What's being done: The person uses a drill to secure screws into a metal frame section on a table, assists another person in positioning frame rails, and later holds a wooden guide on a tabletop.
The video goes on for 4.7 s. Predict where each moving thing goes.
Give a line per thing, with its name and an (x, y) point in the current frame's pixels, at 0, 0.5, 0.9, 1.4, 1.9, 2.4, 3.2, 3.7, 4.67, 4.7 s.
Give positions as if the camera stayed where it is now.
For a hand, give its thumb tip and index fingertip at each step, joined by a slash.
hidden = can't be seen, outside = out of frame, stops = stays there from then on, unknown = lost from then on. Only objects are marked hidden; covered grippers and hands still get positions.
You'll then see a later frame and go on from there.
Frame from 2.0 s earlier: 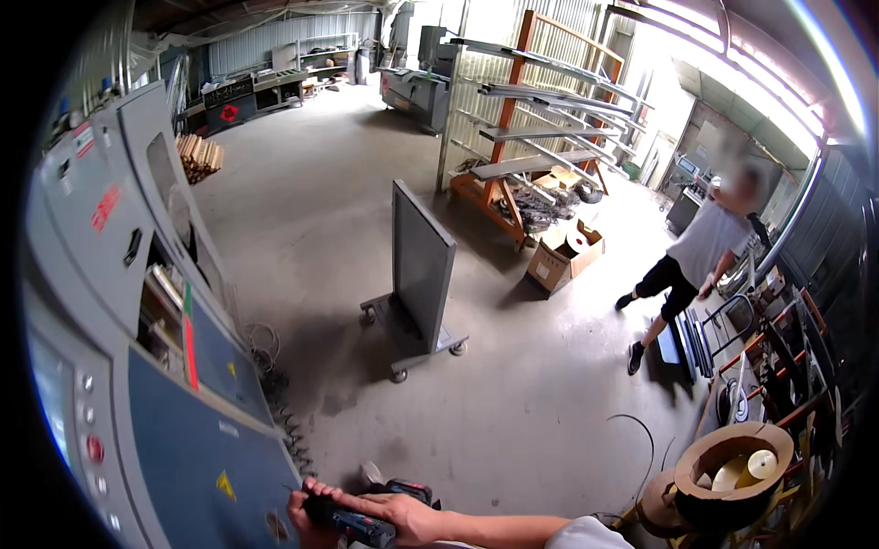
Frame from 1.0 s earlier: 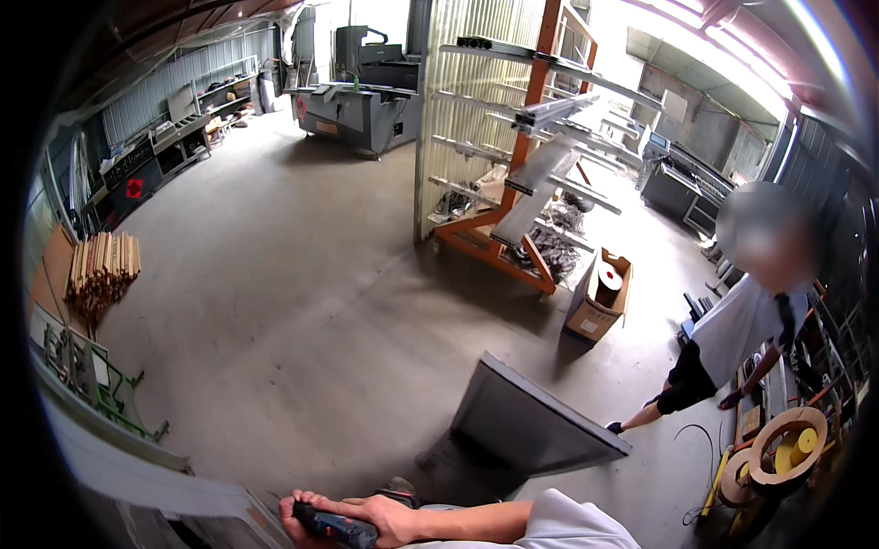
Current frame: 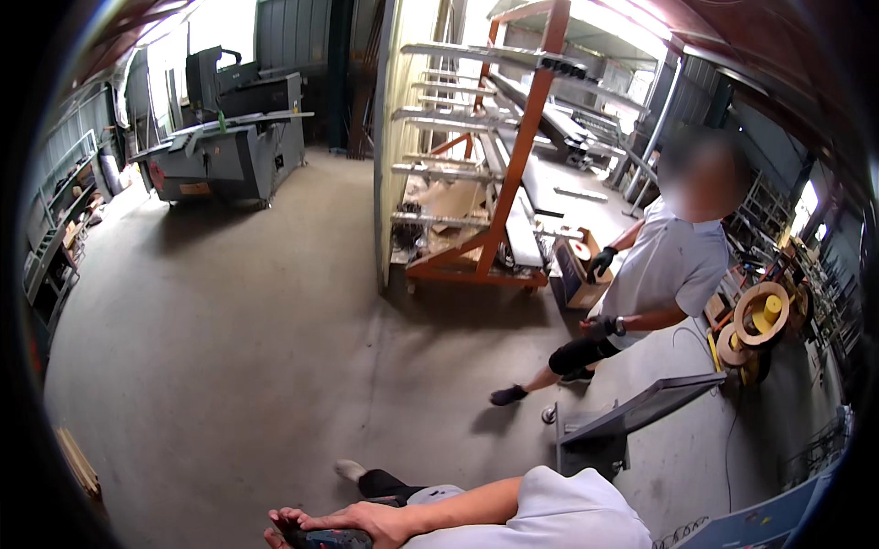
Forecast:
blue and black cordless drill: (330, 539) (193, 429) (113, 390) (85, 330) (63, 321) (43, 315) hidden hidden hidden hidden
left hand: (272, 528)/(280, 519) (134, 483)/(135, 467) (96, 407)/(103, 399) (78, 336)/(82, 332) (61, 339)/(62, 332) (42, 328)/(43, 321) unknown
right hand: outside/(304, 529) (152, 455)/(128, 437) (101, 387)/(91, 376) (85, 331)/(80, 322) (61, 316)/(57, 319) unknown

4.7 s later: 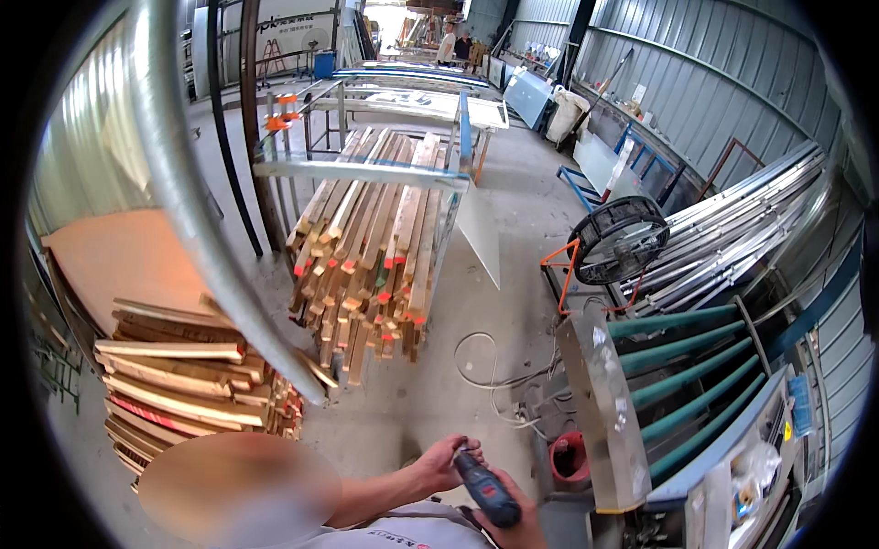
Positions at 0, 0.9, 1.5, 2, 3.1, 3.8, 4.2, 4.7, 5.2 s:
blue and black cordless drill: (488, 491) (583, 223) (581, 173) (584, 153) (546, 110) (520, 89) (510, 84) (499, 84) (497, 88)
black L-shaped metal frame rail: hidden hidden (411, 73) (411, 73) (411, 73) (411, 73) (411, 73) (411, 73) (462, 75)
left hand: (468, 440)/(470, 447) (534, 203)/(542, 206) (566, 177)/(573, 171) (568, 155)/(569, 155) (536, 112)/(536, 111) (512, 93)/(512, 91) (501, 87)/(501, 86) (480, 81)/(478, 80) (475, 85)/(474, 85)
right hand: (481, 511)/(502, 469) (577, 225)/(583, 219) (582, 168)/(583, 163) (583, 146)/(584, 146) (549, 109)/(548, 110) (520, 86)/(519, 85) (510, 82)/(508, 81) (500, 83)/(496, 85) (497, 86)/(493, 89)

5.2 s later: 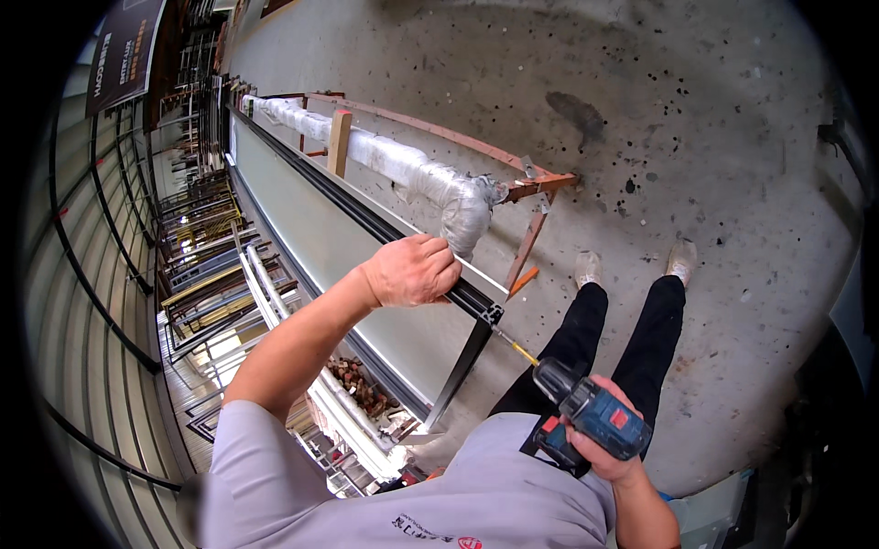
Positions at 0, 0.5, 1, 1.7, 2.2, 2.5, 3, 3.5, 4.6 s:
blue and black cordless drill: (597, 414) (590, 410) (588, 418) (592, 432) (592, 431) (592, 428) (605, 413) (610, 399) (636, 405)
black L-shaped metal frame rail: (336, 195) (353, 196) (362, 204) (365, 202) (368, 206) (367, 198) (304, 201) (268, 211) (286, 204)
left hand: (440, 300)/(452, 268) (437, 301)/(449, 277) (430, 296)/(448, 277) (433, 293)/(451, 277) (462, 331)/(468, 295) (490, 339)/(488, 322) (496, 349)/(504, 332) (510, 341)/(512, 323) (534, 329)/(531, 314)
right hand: (573, 437)/(590, 379) (569, 436)/(576, 381) (564, 441)/(575, 387) (573, 451)/(576, 410) (569, 455)/(583, 400) (573, 453)/(588, 395) (582, 443)/(605, 383) (593, 441)/(597, 397) (613, 442)/(609, 415)

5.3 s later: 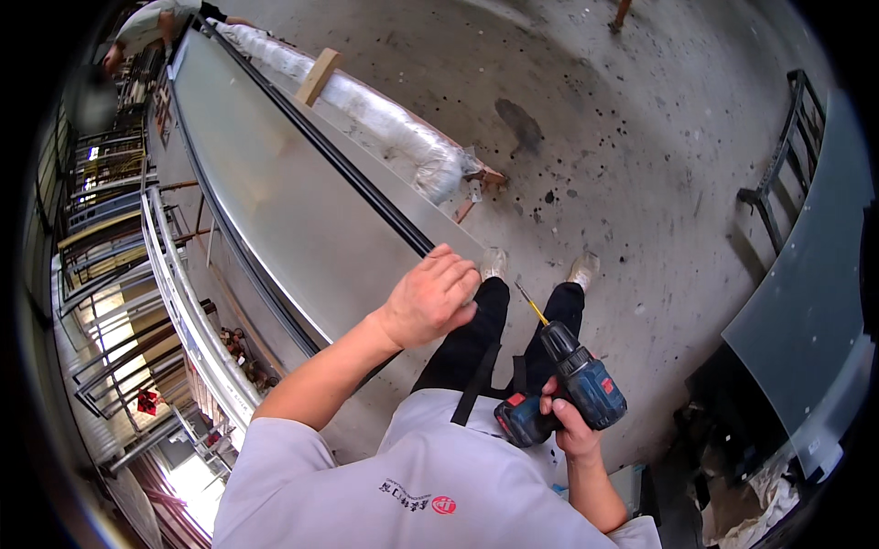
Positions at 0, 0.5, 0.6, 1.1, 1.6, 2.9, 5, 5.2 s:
blue and black cordless drill: (586, 382) (562, 391) (548, 388) (528, 377) (533, 381) (542, 387) (578, 254) (578, 254)
black L-shaped metal frame rail: (327, 151) (345, 144) (345, 144) (343, 146) (351, 148) (367, 147) (385, 128) (334, 169)
left hand: (467, 306)/(476, 276) (438, 292)/(443, 258) (420, 280)/(427, 241) (396, 273)/(420, 251) (408, 267)/(428, 252) (458, 300)/(475, 284) (458, 317)/(460, 307) (453, 316)/(458, 305)
right hand: (557, 404)/(578, 355) (543, 410)/(559, 362) (534, 404)/(548, 356) (513, 395)/(517, 350) (519, 401)/(519, 355) (533, 401)/(530, 361) (519, 242)/(517, 236) (494, 258)/(487, 253)

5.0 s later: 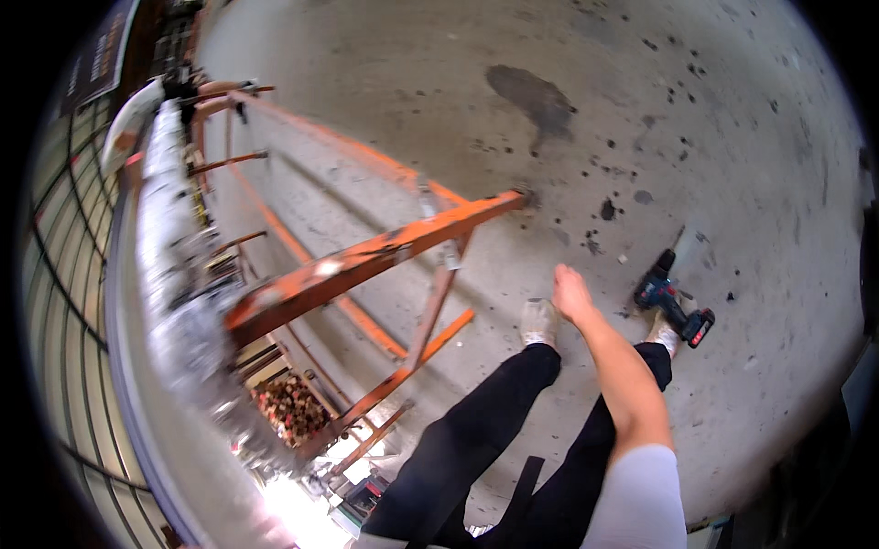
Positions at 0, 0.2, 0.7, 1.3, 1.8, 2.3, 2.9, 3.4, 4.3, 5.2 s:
black L-shaped metal frame rail: (170, 366) (170, 366) (170, 366) (170, 366) (185, 381) (190, 386) (187, 363) (186, 358) (165, 381) (150, 386)
black L-shaped metal frame rail: (124, 316) (130, 377) (131, 271) (113, 259) (100, 297) (90, 328) (90, 328) (96, 286) (85, 271) (95, 328)
left hand: outside outside outside/(377, 536) outside outside/(378, 540) outside/(392, 545) (402, 535)/(408, 520) (373, 517)/(372, 503) outside outside
right hand: (562, 283)/(557, 274) (467, 388)/(454, 381) (354, 524)/(328, 522) (470, 497)/(439, 480) (441, 532)/(420, 545) outside (246, 439)/(234, 420) (277, 433)/(247, 388) (243, 393)/(241, 379) (265, 478)/(267, 468)

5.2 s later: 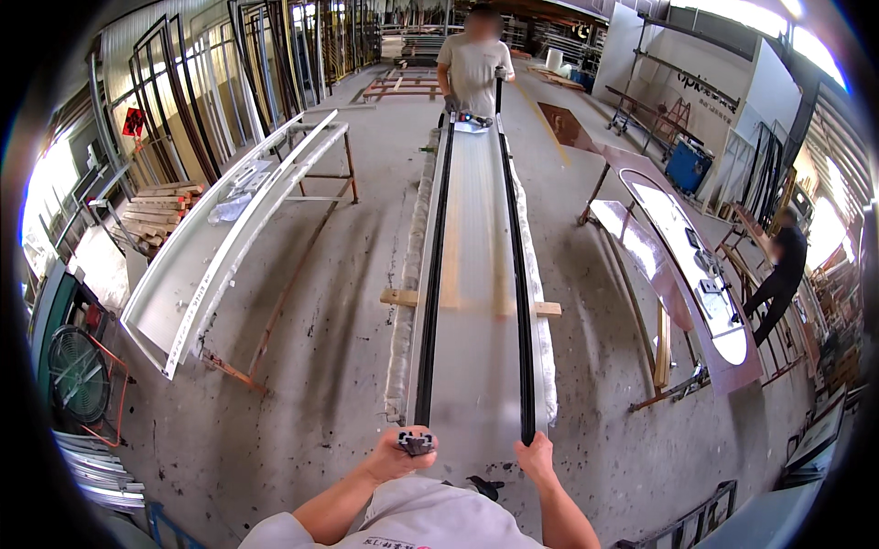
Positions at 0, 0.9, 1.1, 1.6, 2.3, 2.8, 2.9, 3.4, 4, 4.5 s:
black L-shaped metal frame rail: (434, 274) (445, 288) (444, 291) (442, 289) (444, 277) stops
left hand: (432, 458)/(431, 452) (456, 464)/(458, 454) (455, 466)/(459, 455) (452, 476)/(467, 454) (452, 467)/(470, 449) (453, 461)/(471, 448) stops
right hand: (519, 443)/(530, 444) (517, 444)/(533, 450) (517, 445)/(534, 451) (519, 458)/(537, 454) (511, 466)/(533, 450) (508, 465)/(535, 445) (508, 466)/(535, 445) (503, 464)/(528, 450) (512, 454)/(521, 451) (514, 455)/(518, 457)

